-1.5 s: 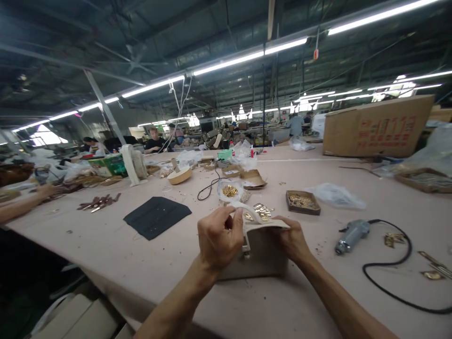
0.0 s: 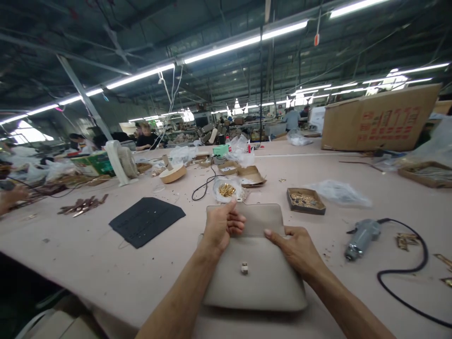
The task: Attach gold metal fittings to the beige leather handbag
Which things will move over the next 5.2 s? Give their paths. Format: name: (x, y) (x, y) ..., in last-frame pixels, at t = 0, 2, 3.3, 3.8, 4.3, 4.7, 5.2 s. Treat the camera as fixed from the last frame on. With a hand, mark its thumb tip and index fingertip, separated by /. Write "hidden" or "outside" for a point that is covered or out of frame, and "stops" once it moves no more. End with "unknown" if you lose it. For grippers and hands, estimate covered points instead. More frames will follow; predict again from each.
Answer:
beige leather handbag: (253, 262) (242, 255) (242, 260) (243, 260) (239, 264) stops
small gold metal fitting: hidden (409, 236) (372, 216) (252, 225) (231, 234) (236, 232) (235, 232)
left hand: (241, 200)/(237, 211) (244, 227)/(239, 219) (238, 229)/(237, 223) (239, 232)/(241, 227) (238, 233)/(242, 225) (238, 236)/(243, 227) (239, 231)/(241, 226)
right hand: (265, 231)/(266, 239) (405, 245)/(402, 240) (373, 221)/(381, 216) (248, 220)/(253, 210) (230, 231)/(232, 226) stops

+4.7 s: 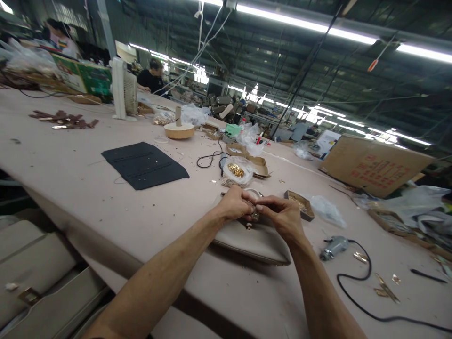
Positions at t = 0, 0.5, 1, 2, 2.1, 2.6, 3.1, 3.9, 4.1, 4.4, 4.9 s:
beige leather handbag: (253, 236) (253, 236) (254, 235) (255, 238) (254, 238) (262, 237) (265, 242) stops
small gold metal fitting: (255, 209) (255, 209) (256, 207) (255, 205) (255, 205) (267, 203) (267, 207) (275, 205) (275, 205) (272, 206) (271, 203)
left hand: (255, 213)/(261, 207) (258, 210)/(261, 206) (261, 207)/(259, 203) (257, 208)/(258, 197) (257, 208)/(258, 197) (271, 205)/(269, 204) (268, 206)/(267, 213) (277, 214)/(279, 203) (278, 211)/(274, 203) (277, 211)/(270, 206) (285, 211)/(268, 208)
right hand: (258, 206)/(256, 203) (257, 205)/(257, 202) (260, 205)/(259, 203) (262, 216)/(260, 206) (262, 215)/(258, 206) (271, 204)/(266, 204) (270, 208)/(264, 207) (284, 199)/(278, 202) (282, 199)/(275, 202) (277, 199)/(271, 203) (275, 199)/(269, 204)

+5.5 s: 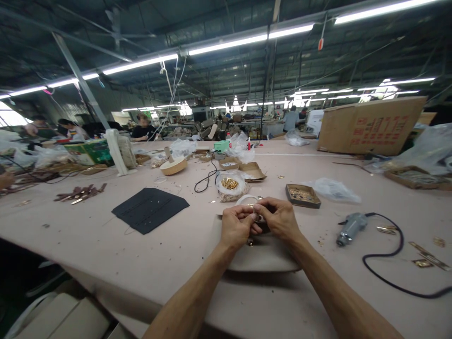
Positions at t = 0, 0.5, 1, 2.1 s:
left hand: (263, 213)/(258, 213) (261, 205)/(259, 213) (254, 201)/(254, 206) (255, 203)/(254, 210)
right hand: (255, 205)/(255, 209) (269, 195)/(267, 199) (306, 194)/(304, 194) (271, 217)/(271, 215)

